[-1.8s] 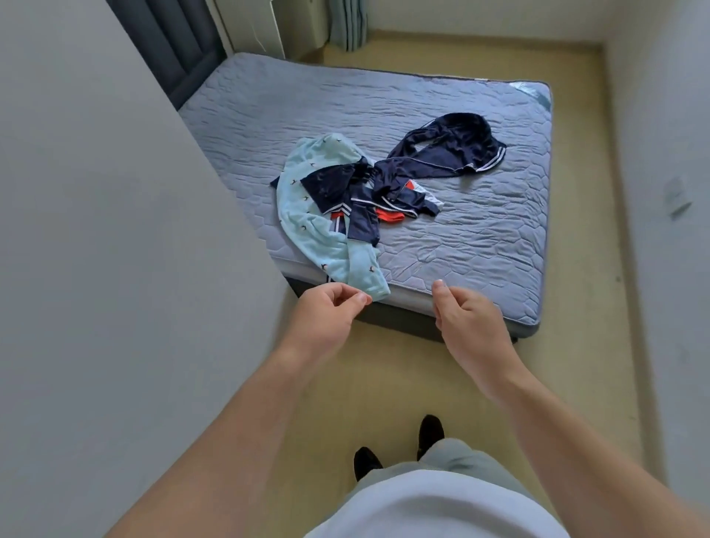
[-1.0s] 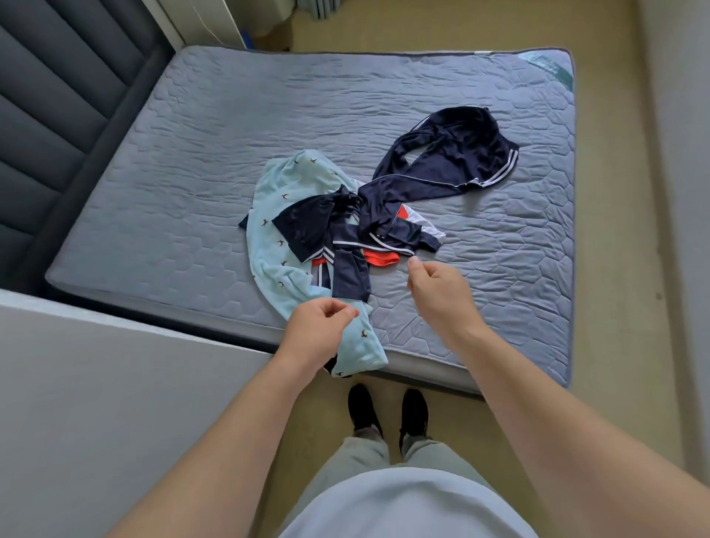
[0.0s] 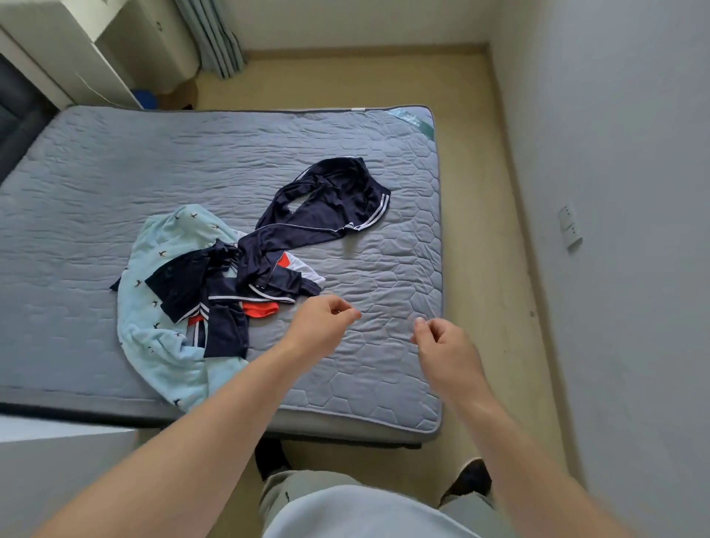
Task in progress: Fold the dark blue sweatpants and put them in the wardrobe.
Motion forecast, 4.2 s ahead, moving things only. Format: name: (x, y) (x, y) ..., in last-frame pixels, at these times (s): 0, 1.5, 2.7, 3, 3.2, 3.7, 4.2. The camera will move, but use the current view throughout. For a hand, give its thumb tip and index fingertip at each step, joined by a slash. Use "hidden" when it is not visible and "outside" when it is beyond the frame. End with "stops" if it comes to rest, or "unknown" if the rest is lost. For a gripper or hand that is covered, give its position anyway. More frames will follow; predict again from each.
dark blue sweatpants with white side stripes: (327, 205) (327, 205) (330, 178) (332, 154) (362, 169) (319, 193) (321, 229)
left hand: (356, 309)/(354, 318) (405, 156)/(410, 160) (374, 166)/(378, 165) (379, 145)/(359, 140) (365, 140)/(351, 133) (302, 70)/(307, 84) (261, 122)/(255, 141)
right hand: (419, 316)/(417, 345) (431, 147)/(430, 157) (374, 162)/(368, 159) (373, 126)/(366, 123) (367, 101)/(361, 96) (359, 147)/(340, 146) (331, 115)/(315, 118)

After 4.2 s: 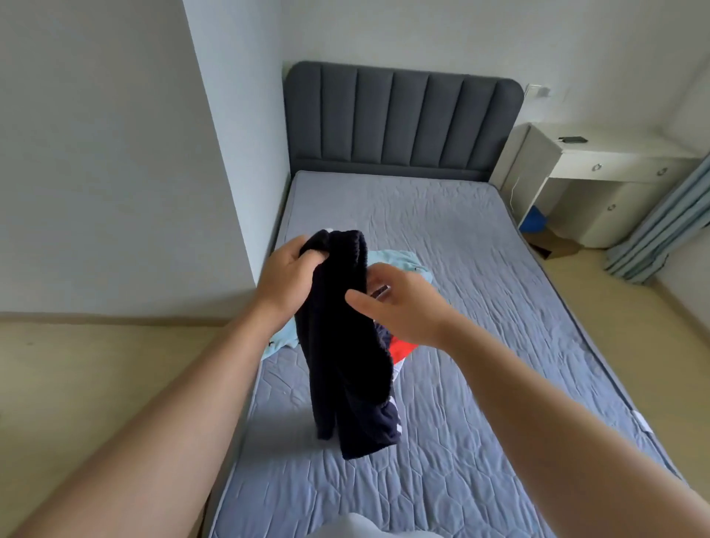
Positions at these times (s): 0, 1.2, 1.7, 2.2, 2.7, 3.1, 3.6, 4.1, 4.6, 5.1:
dark blue sweatpants with white side stripes: (346, 349) (346, 325) (371, 233) (380, 252) (453, 266) (563, 286) (612, 281) (554, 306) (544, 331) (536, 348)
left hand: (323, 249)/(328, 254) (278, 251)/(297, 243) outside outside outside/(375, 38) outside/(632, 62) outside/(599, 110) (458, 227)/(475, 205) (449, 218)/(459, 230) (436, 257)/(451, 271)
right hand: (347, 294)/(354, 287) (411, 216)/(430, 180) (541, 16)/(553, 23) (559, 17)/(556, 30) outside/(674, 74) outside/(655, 71) outside/(689, 114) (581, 231)/(584, 214) (568, 249)/(556, 249) (555, 258)/(546, 261)

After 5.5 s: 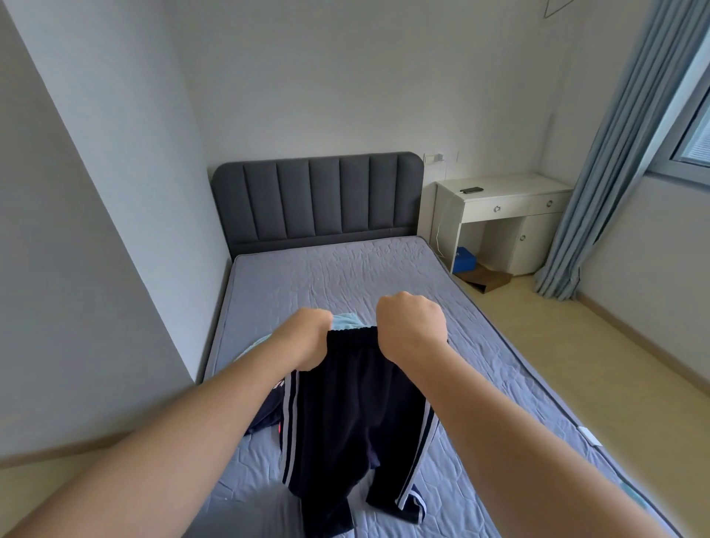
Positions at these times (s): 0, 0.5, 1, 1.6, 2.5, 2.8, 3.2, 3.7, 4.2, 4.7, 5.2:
dark blue sweatpants with white side stripes: (353, 416) (352, 424) (356, 430) (363, 423) (364, 428) (369, 423) (388, 419) (405, 391) (547, 376) outside (505, 366)
left hand: (306, 342)/(319, 342) (346, 360)/(342, 359) (344, 349)/(357, 343) (337, 318)/(349, 290) (364, 316)/(362, 312) (380, 309)/(378, 301) (402, 295)/(399, 284) (452, 273)/(451, 271) (591, 265)/(585, 252) outside (491, 338)/(493, 345)
right hand: (405, 329)/(394, 329) (405, 335)/(396, 337) (388, 339)/(369, 328) (385, 347)/(365, 337) (406, 352)/(392, 345) (394, 352)/(403, 317) (419, 343)/(436, 335) (450, 318)/(472, 322) (618, 291)/(644, 298) outside (520, 384)/(530, 350)

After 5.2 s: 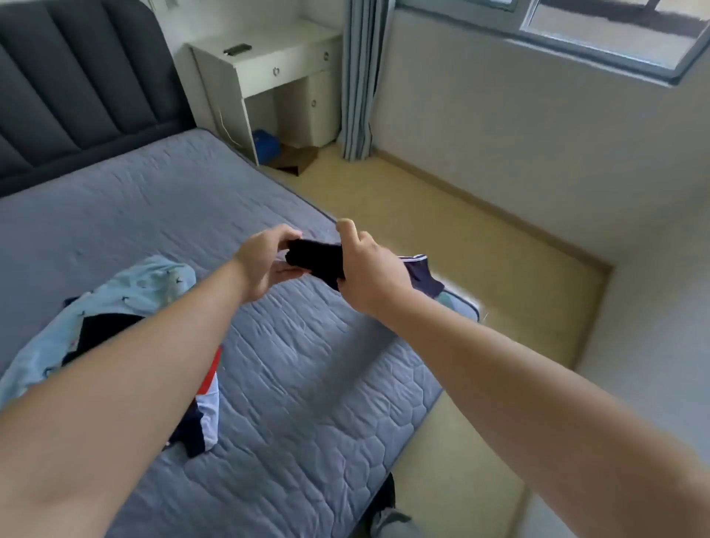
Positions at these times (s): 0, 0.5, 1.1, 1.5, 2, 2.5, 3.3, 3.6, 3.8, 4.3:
dark blue sweatpants with white side stripes: (327, 264) (312, 400) (258, 480) (251, 497) (271, 462) (331, 400) (360, 380) (354, 379) stops
left hand: (302, 238)/(307, 245) (233, 466)/(229, 461) outside outside outside/(176, 535) (292, 420)/(307, 412) (373, 335)/(367, 326) (368, 330)/(364, 322) (362, 327)/(359, 322) (358, 332)/(365, 318)
right hand: (347, 276)/(345, 236) (256, 492)/(257, 470) outside outside outside (318, 441)/(319, 430) (388, 341)/(391, 338) (382, 337)/(384, 335) (378, 334)/(381, 331) (376, 346)/(382, 337)

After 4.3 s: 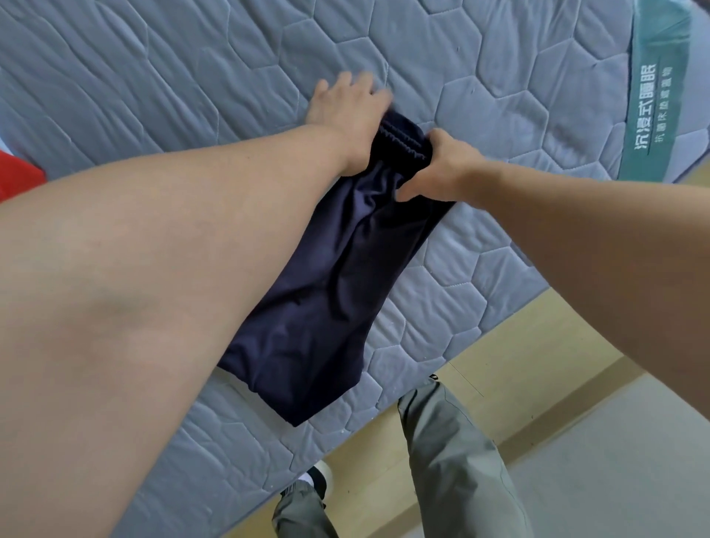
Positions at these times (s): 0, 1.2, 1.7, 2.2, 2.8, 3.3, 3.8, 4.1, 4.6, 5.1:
dark blue sweatpants with white side stripes: (327, 277) (318, 280) (278, 361) (265, 328) (272, 334) (136, 474) outside hidden hidden hidden
left hand: (352, 145)/(379, 96) (365, 293)/(296, 236) (185, 276)/(254, 271) (232, 338)/(234, 336) (239, 357)/(250, 354) (129, 471)/(97, 438) unknown
right hand: (395, 193)/(418, 158) (340, 188)/(365, 190) (250, 331)/(255, 260) (273, 412)/(242, 351) (309, 304)/(339, 290) (215, 416)/(235, 346) unknown

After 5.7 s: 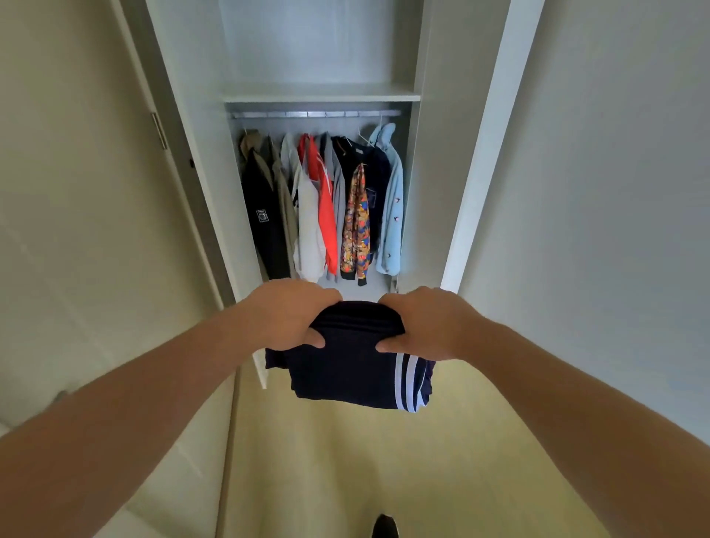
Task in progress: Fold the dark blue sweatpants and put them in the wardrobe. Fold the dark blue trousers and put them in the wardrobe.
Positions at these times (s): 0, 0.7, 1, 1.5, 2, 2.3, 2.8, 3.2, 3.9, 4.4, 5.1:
dark blue sweatpants with white side stripes: (351, 357) (349, 154) (329, 104) (310, 53) (293, 49) (278, 36) (272, 70) (267, 68) (275, 60) hidden hidden
left hand: (327, 339)/(338, 308) (327, 152)/(328, 140) (308, 96)/(309, 84) (293, 40)/(292, 23) (278, 37)/(274, 22) (256, 38)/(261, 24) (265, 88)/(259, 75) (259, 87)/(253, 75) (300, 71)/(301, 70) (383, 88)/(386, 89) (434, 135)/(437, 140)
right hand: (375, 342)/(384, 319) (358, 149)/(352, 133) (337, 95)/(333, 82) (317, 41)/(316, 29) (299, 38)/(299, 26) (293, 44)/(289, 30) (276, 83)/(276, 82) (269, 83)/(271, 82) (317, 72)/(309, 71) (400, 85)/(398, 84) (440, 132)/(447, 131)

